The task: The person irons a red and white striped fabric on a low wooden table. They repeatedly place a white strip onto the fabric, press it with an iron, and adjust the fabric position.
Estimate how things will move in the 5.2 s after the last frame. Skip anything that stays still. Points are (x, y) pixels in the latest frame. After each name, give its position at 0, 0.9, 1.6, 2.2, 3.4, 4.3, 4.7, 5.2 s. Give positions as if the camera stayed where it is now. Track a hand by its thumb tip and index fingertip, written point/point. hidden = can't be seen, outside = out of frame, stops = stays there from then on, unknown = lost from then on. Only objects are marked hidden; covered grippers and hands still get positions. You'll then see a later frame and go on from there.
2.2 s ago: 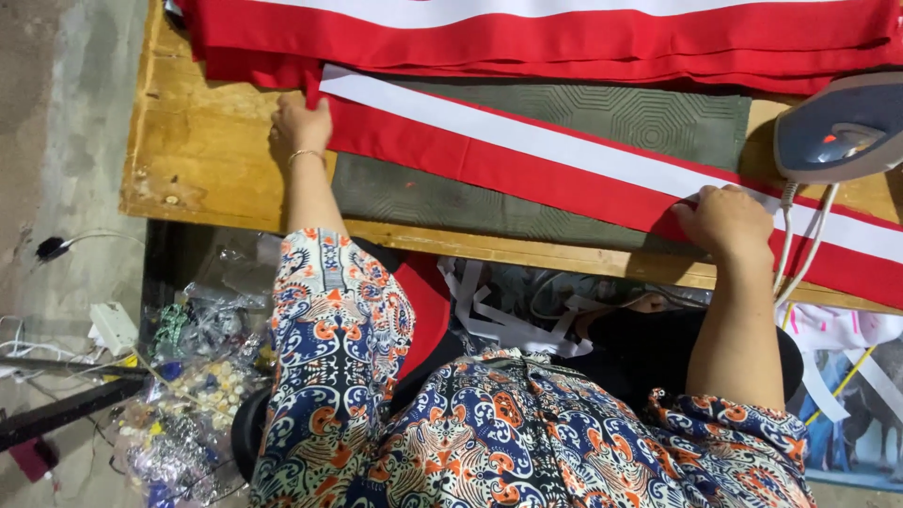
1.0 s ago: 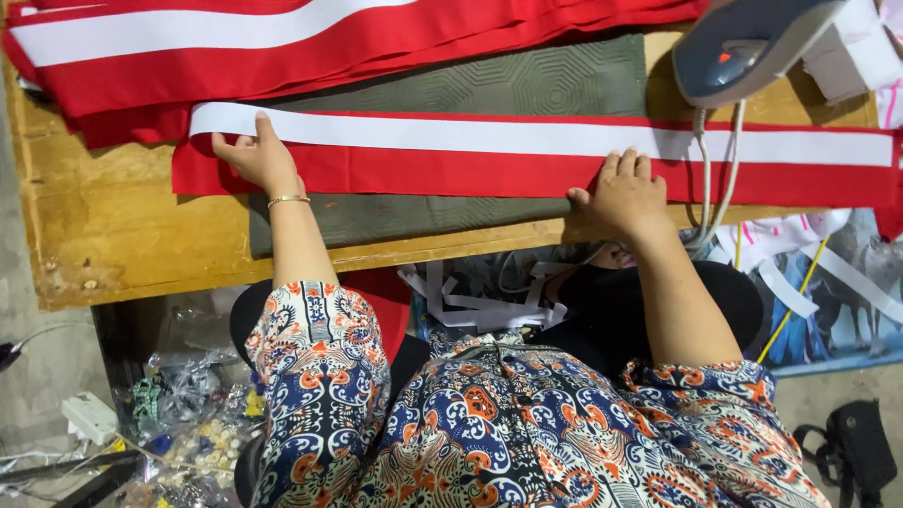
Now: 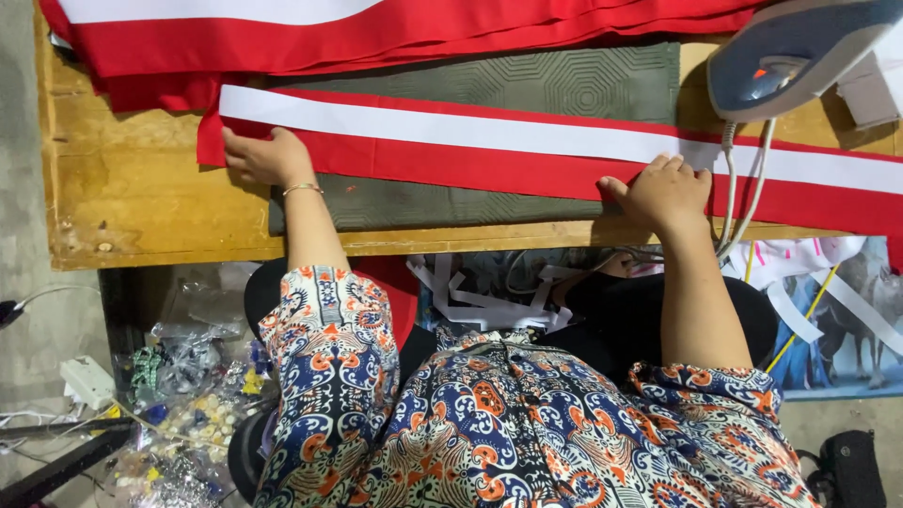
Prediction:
blue and white iron: (793, 61) (793, 61) (793, 61) (793, 61) (793, 61) (590, 155) (527, 129) (667, 156)
long red fabric piece: (550, 167) (571, 159) (569, 156) (535, 162) stops
long white strip: (557, 140) (636, 102) (637, 108) (480, 173) stops
left hand: (274, 137)/(228, 130) (252, 134)/(213, 125) (547, 142)/(556, 99) (454, 129)/(398, 100) (441, 125)/(396, 100) (427, 121)/(382, 97) (406, 112)/(376, 93) (403, 118)/(370, 97)
right hand: (603, 174)/(667, 159) (573, 182)/(636, 144) (574, 173)/(637, 131) (570, 168)/(632, 126) (603, 157)/(672, 120) (575, 133)/(607, 110) (481, 117)/(518, 90) (636, 136)/(688, 109)

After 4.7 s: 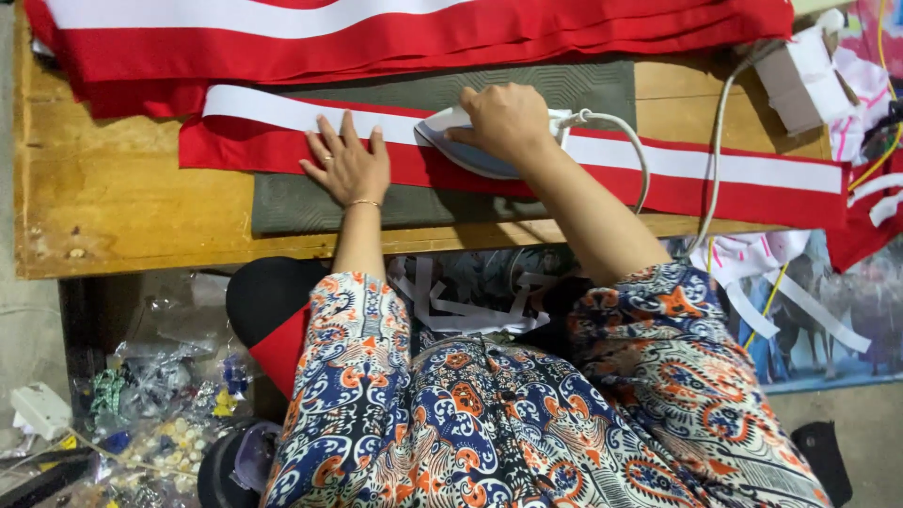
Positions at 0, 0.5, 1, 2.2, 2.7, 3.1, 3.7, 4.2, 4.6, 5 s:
blue and white iron: (487, 138) (618, 164) (530, 152) (418, 134) (420, 139) (642, 163) (396, 142) (551, 160) (630, 166) (416, 150)
left hand: (376, 129)/(346, 111) (373, 134)/(340, 114) (354, 129)/(317, 112) (333, 138)/(307, 126) (338, 141)/(306, 124) (340, 133)/(319, 123) (324, 135)/(314, 128) (352, 129)/(305, 126) (350, 130)/(308, 126) (337, 145)/(298, 132)
right hand: (447, 133)/(482, 108) (591, 151)/(635, 127) (517, 139)/(525, 111) (411, 120)/(433, 91) (407, 125)/(432, 99) (632, 144)/(673, 124) (383, 131)/(417, 108) (524, 140)/(566, 127) (618, 150)/(663, 133) (409, 138)/(438, 112)

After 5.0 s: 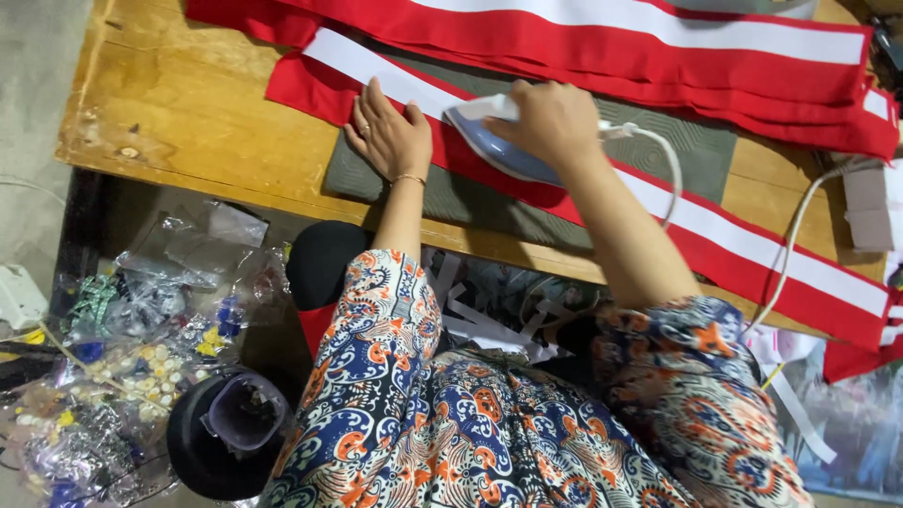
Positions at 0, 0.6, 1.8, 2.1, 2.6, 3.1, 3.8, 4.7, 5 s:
blue and white iron: (514, 135) (519, 148) (694, 225) (617, 184) (496, 134) (700, 232) (469, 121) (628, 195) (495, 134)
left hand: (407, 105)/(374, 80) (395, 102)/(370, 78) (426, 102)/(386, 79) (422, 103)/(381, 80) (406, 100)/(370, 79) (408, 100)/(367, 80) (397, 102)/(374, 77) (403, 101)/(396, 90) (402, 101)/(389, 87)
right hand: (487, 121)/(523, 105) (497, 130)/(535, 111) (678, 206)/(727, 202) (599, 172)/(642, 162) (469, 120)/(506, 103) (687, 218)/(736, 209) (437, 106)/(474, 88) (612, 184)/(656, 174) (468, 120)/(507, 104)

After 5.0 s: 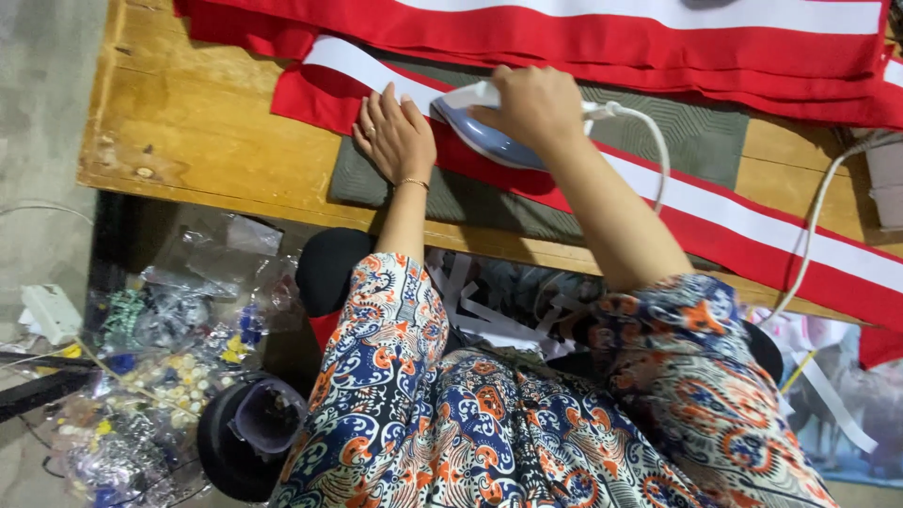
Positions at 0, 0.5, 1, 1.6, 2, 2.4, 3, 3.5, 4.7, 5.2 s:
blue and white iron: (501, 124) (518, 123) (491, 116) (491, 138) (570, 158) (621, 166) (622, 169) (649, 173) (704, 206) (485, 125)
left hand: (405, 98)/(392, 85) (403, 92)/(389, 79) (398, 97)/(387, 83) (389, 101)/(386, 86) (405, 97)/(386, 85) (411, 104)/(386, 78) (414, 99)/(386, 76) (407, 100)/(378, 76) (399, 92)/(380, 76) (388, 99)/(371, 83)
right hand: (473, 112)/(512, 93) (487, 106)/(524, 87) (453, 108)/(491, 83) (460, 135)/(494, 107) (544, 146)/(583, 130) (595, 150)/(642, 140) (594, 146)/(640, 144) (629, 162)/(679, 152) (686, 188)/(735, 177) (451, 116)/(486, 92)

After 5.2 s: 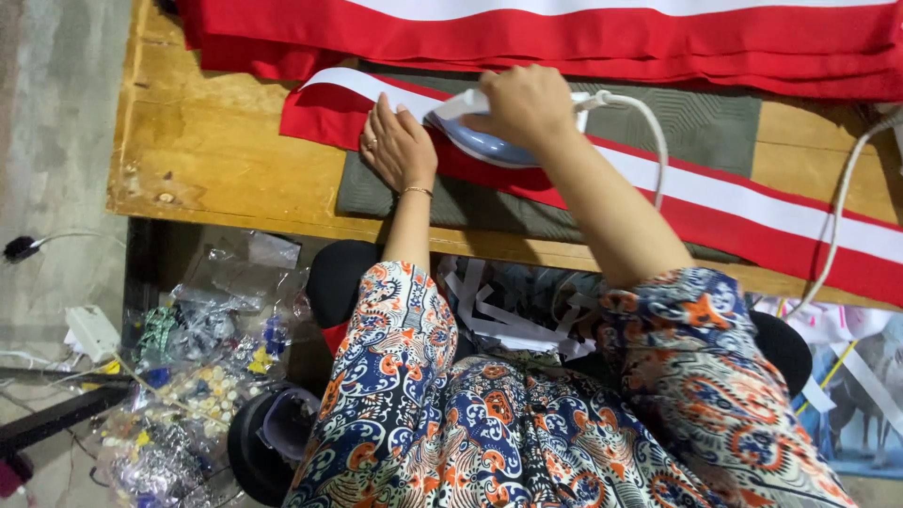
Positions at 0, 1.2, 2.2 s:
blue and white iron: (497, 127) (511, 134) (721, 190)
right hand: (462, 120)/(495, 94) (477, 120)/(517, 97) (698, 171)/(756, 165)

